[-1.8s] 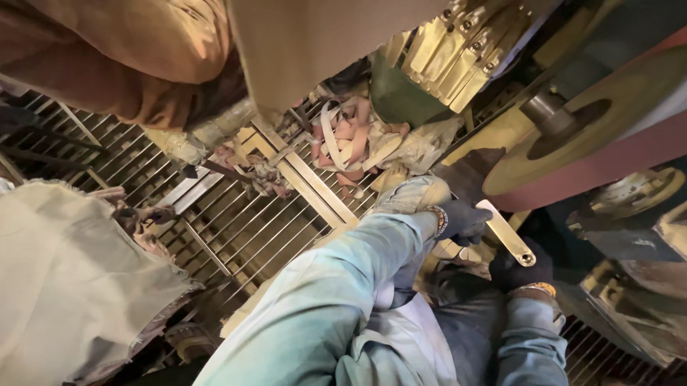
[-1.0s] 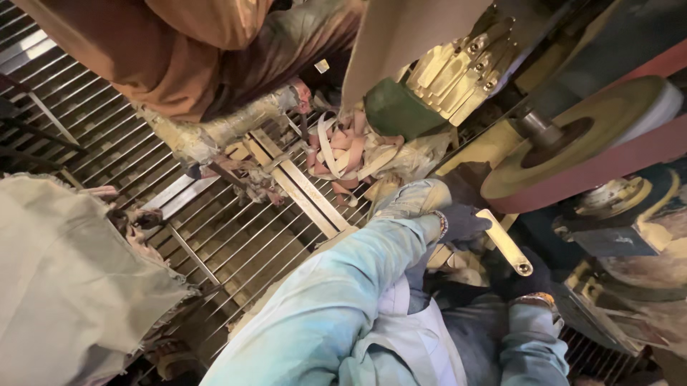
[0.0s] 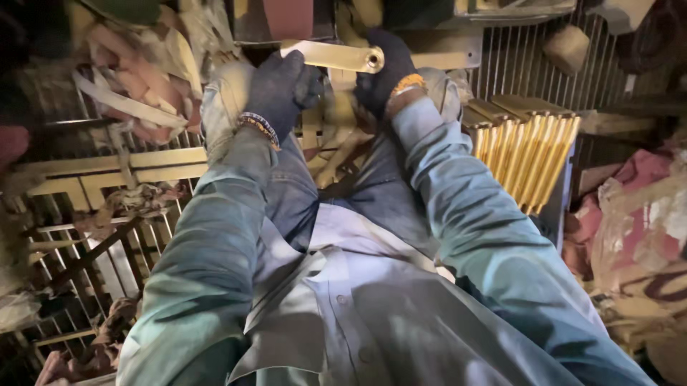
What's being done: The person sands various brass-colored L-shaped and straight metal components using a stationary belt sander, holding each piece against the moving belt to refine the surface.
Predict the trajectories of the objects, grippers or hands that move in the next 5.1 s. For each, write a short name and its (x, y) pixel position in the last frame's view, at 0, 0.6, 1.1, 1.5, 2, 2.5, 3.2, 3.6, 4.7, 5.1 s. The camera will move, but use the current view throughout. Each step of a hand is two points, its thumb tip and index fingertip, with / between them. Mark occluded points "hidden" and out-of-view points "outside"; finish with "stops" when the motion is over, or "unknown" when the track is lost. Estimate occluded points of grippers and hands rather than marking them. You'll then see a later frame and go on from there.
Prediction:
brass L-shaped crank handle: (338, 57) (342, 58) (339, 52) (337, 54) (346, 54) (374, 95) (395, 124) (393, 131) (400, 90) (396, 81)
left hand: (296, 51)/(315, 55) (303, 50)/(308, 56) (306, 44)/(311, 51) (301, 43)/(304, 52) (305, 49)/(311, 60) (313, 61)/(321, 67) (325, 96)/(333, 81) (332, 74)/(342, 70) (328, 62)/(339, 61) (324, 59)/(331, 61)
right hand: (362, 72)/(373, 34) (360, 67)/(369, 30) (359, 65)/(363, 29) (356, 60)/(355, 29) (363, 67)/(372, 42) (409, 65)/(392, 66) (370, 144)/(368, 124) (358, 145)/(355, 128) (380, 99)/(377, 102) (367, 116)/(371, 100)

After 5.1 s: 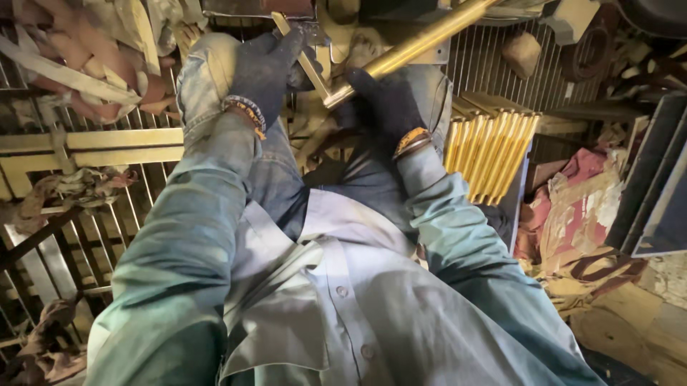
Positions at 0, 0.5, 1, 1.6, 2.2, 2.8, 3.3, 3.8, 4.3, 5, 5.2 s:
brass L-shaped crank handle: (376, 69) (376, 52) (382, 70) (339, 41) (386, 67) (343, 15) outside (384, 80) (349, 54) (338, 44) (323, 45)
left hand: (299, 38)/(307, 41) (295, 40)/(313, 45) (305, 72)/(295, 52) (291, 41)/(301, 40) (296, 80)/(300, 48) (310, 61)/(306, 49) (275, 24)/(303, 44) (282, 32)/(304, 45) (259, 34)/(294, 43) (283, 43)/(289, 37) (243, 24)/(275, 38)
right hand: (343, 104)/(348, 87) (357, 59)/(351, 81) (352, 84)/(358, 73) outside (361, 77)/(359, 66) outside outside (367, 106)/(365, 89) (356, 60)/(361, 49) (342, 52)/(361, 22) (327, 52)/(340, 26)

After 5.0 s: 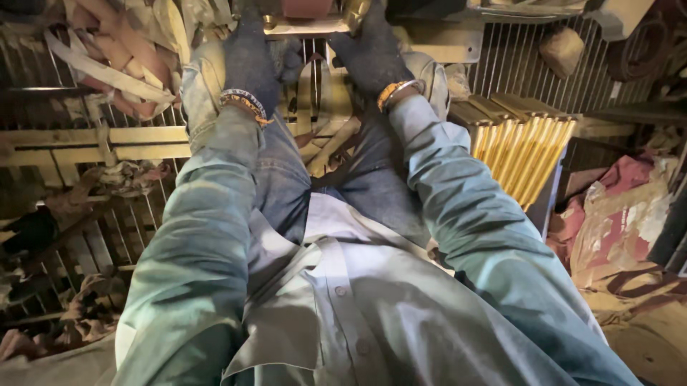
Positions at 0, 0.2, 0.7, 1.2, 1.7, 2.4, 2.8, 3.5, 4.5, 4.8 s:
brass L-shaped crank handle: (327, 27) (312, 28) (335, 23) (314, 29) (318, 24) (357, 127) (350, 125) (327, 54) (333, 49) (325, 49)
left hand: (268, 26)/(277, 20) (228, 8)/(263, 22) (250, 3)/(290, 23) outside/(261, 19) outside/(277, 23) (269, 83)/(257, 51) (210, 75)/(235, 97) (292, 86)/(288, 76) (286, 51)/(290, 63) (275, 50)/(279, 51)
right hand: (332, 35)/(352, 3) (315, 35)/(330, 8) (339, 31)/(355, 16) (317, 31)/(333, 2) (328, 30)/outside (331, 108)/(339, 87) (321, 129)/(322, 110) (358, 56)/(359, 30) unknown

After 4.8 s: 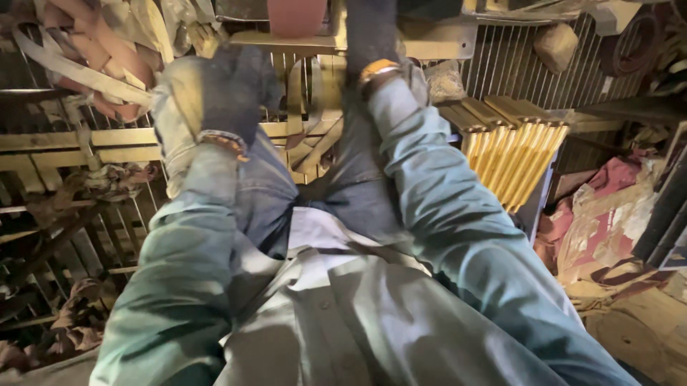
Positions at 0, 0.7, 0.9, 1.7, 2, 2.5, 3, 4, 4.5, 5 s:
brass L-shaped crank handle: (306, 45) (313, 37) (311, 34) (345, 151) (324, 74) (320, 41) (324, 40) (404, 27) outside outside
left hand: (251, 46)/(256, 47) (250, 27)/(254, 22) (248, 23)/(254, 20) (271, 153)/(282, 142) (264, 80)/(271, 44) (264, 35)/(274, 53) (262, 45)/(272, 47) (282, 33)/outside unknown

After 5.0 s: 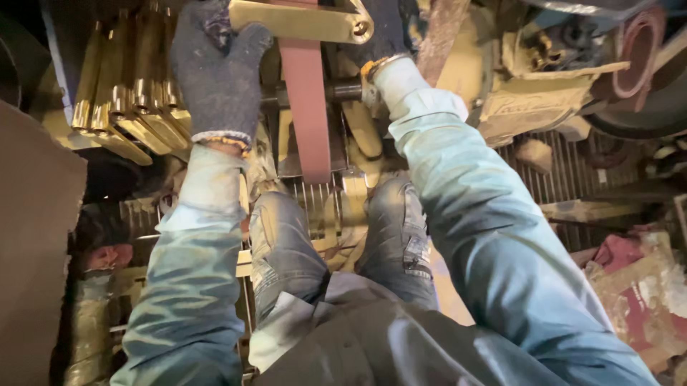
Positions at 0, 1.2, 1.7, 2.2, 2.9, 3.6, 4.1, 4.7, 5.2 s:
brass L-shaped crank handle: (313, 25) (297, 30) (297, 27) (308, 24) (309, 36) (303, 152) (343, 212) (323, 189) (323, 179)
left hand: (261, 37)/(237, 13) (225, 38)/(206, 34) (220, 41)/(207, 40) (236, 43)/(217, 35) (250, 60)/(238, 53) (201, 122)/(222, 105) (258, 172)/(247, 169) (272, 191)/(272, 175) (306, 202)/(293, 189)
right hand: (325, 23)/(333, 6) (322, 17)/(333, 7) (320, 18)/(332, 12) (324, 27)/(337, 24) (330, 35)/(329, 20) (351, 127)/(344, 100) (327, 250)/(311, 233) (345, 180)/(339, 176) (341, 169)/(332, 169)

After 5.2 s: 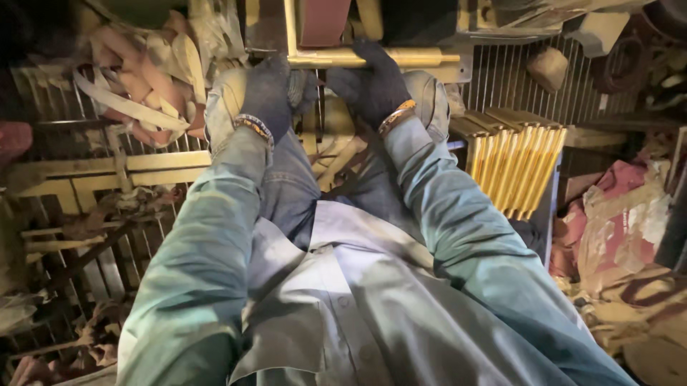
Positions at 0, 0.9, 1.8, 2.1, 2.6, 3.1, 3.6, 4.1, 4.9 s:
brass L-shaped crank handle: (338, 58) (334, 44) (350, 55) (341, 50) (339, 53) (335, 53) (378, 95) (358, 140) (287, 57)
left hand: (313, 88)/(297, 65) (279, 39)/(305, 58) (282, 59)/(292, 53) (290, 81)/(295, 54) (310, 69)/(307, 45) (286, 48)/(310, 53) (327, 114)/(340, 96) (347, 141)/(354, 107) (292, 62)/(282, 43)
right hand: (365, 48)/(350, 45) (341, 56)/(348, 26) (379, 45)/(359, 40) (362, 48)/(347, 41) (361, 42)/(351, 34) (333, 73)/(349, 34) (419, 90)/(383, 67) (396, 135)/(368, 90) (348, 59)/(333, 54)

